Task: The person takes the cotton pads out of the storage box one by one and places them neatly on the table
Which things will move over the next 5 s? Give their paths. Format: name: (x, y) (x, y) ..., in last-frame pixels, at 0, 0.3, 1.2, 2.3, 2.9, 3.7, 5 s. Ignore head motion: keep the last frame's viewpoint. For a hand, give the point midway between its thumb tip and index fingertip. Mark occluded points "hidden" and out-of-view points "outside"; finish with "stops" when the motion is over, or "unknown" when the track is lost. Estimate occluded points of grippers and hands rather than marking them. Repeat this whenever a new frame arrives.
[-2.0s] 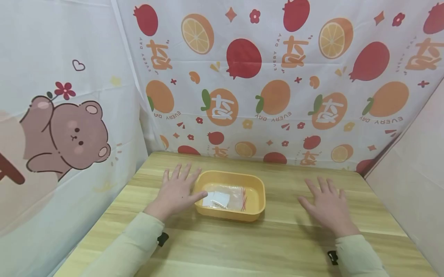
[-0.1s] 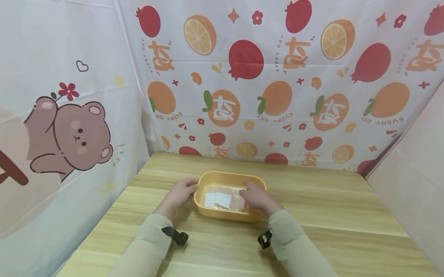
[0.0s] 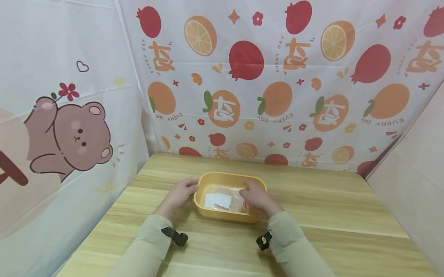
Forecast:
clear zip bag with white cotton pad: (229, 200) (229, 200) (231, 198) (284, 217) (280, 214) (280, 212) hidden
right hand: (230, 187) (228, 186) (226, 183) (265, 198) (262, 199) (259, 192) (237, 181)

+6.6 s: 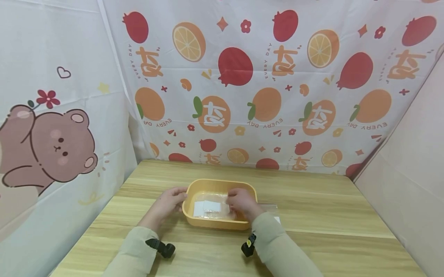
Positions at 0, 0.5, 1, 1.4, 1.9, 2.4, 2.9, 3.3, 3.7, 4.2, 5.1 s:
clear zip bag with white cotton pad: (218, 206) (218, 206) (217, 205) (225, 199) (240, 192) (262, 205) (287, 219) (300, 224) (299, 222) (295, 220) (295, 221)
right hand: (214, 201) (214, 198) (212, 195) (214, 184) (228, 178) (244, 188) (266, 203) (281, 212) (280, 210) (275, 206) (271, 197)

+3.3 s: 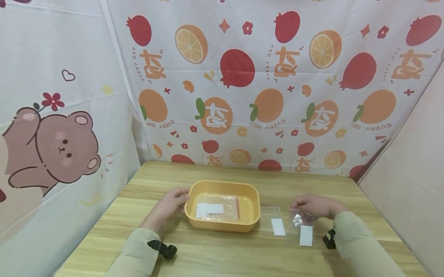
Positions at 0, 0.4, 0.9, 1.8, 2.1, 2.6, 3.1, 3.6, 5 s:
right hand: (283, 214) (283, 212) (278, 208) (273, 198) (262, 192) (248, 187) (232, 191) (222, 197) (219, 195)

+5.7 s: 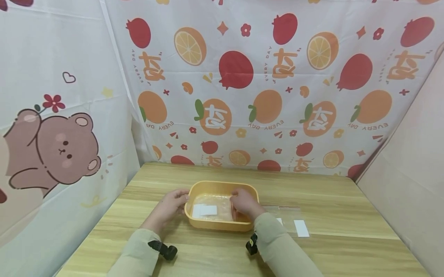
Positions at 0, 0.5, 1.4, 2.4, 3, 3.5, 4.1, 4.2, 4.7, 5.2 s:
clear zip bag with white cotton pad: (218, 209) (216, 208) (212, 210) (219, 206) (259, 192) (313, 230) (321, 224) (320, 223) stops
right hand: (220, 196) (216, 197) (212, 200) (210, 193) (245, 181) (293, 216) (301, 213) (299, 211) (296, 206) (296, 211)

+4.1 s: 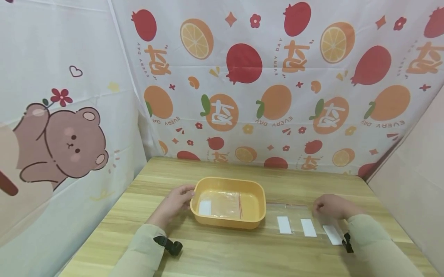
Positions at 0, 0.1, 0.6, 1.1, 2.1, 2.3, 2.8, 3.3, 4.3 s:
right hand: (308, 213) (306, 211) (303, 205) (302, 210) (265, 199) (257, 201) (250, 198) (232, 198) (226, 203)

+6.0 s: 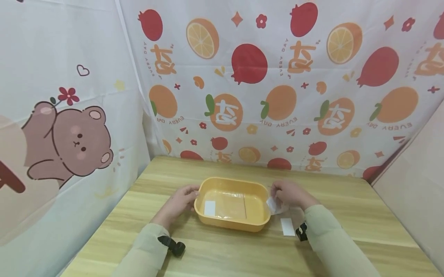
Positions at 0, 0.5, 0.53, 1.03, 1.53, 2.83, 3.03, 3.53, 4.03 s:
clear zip bag with white cotton pad: (277, 204) (289, 226) (289, 226) (333, 263) (369, 243) (358, 236) (358, 236) (357, 237) hidden
right hand: (266, 196) (278, 216) (280, 216) (324, 249) (342, 219) (332, 217) (331, 217) (329, 211) (306, 198)

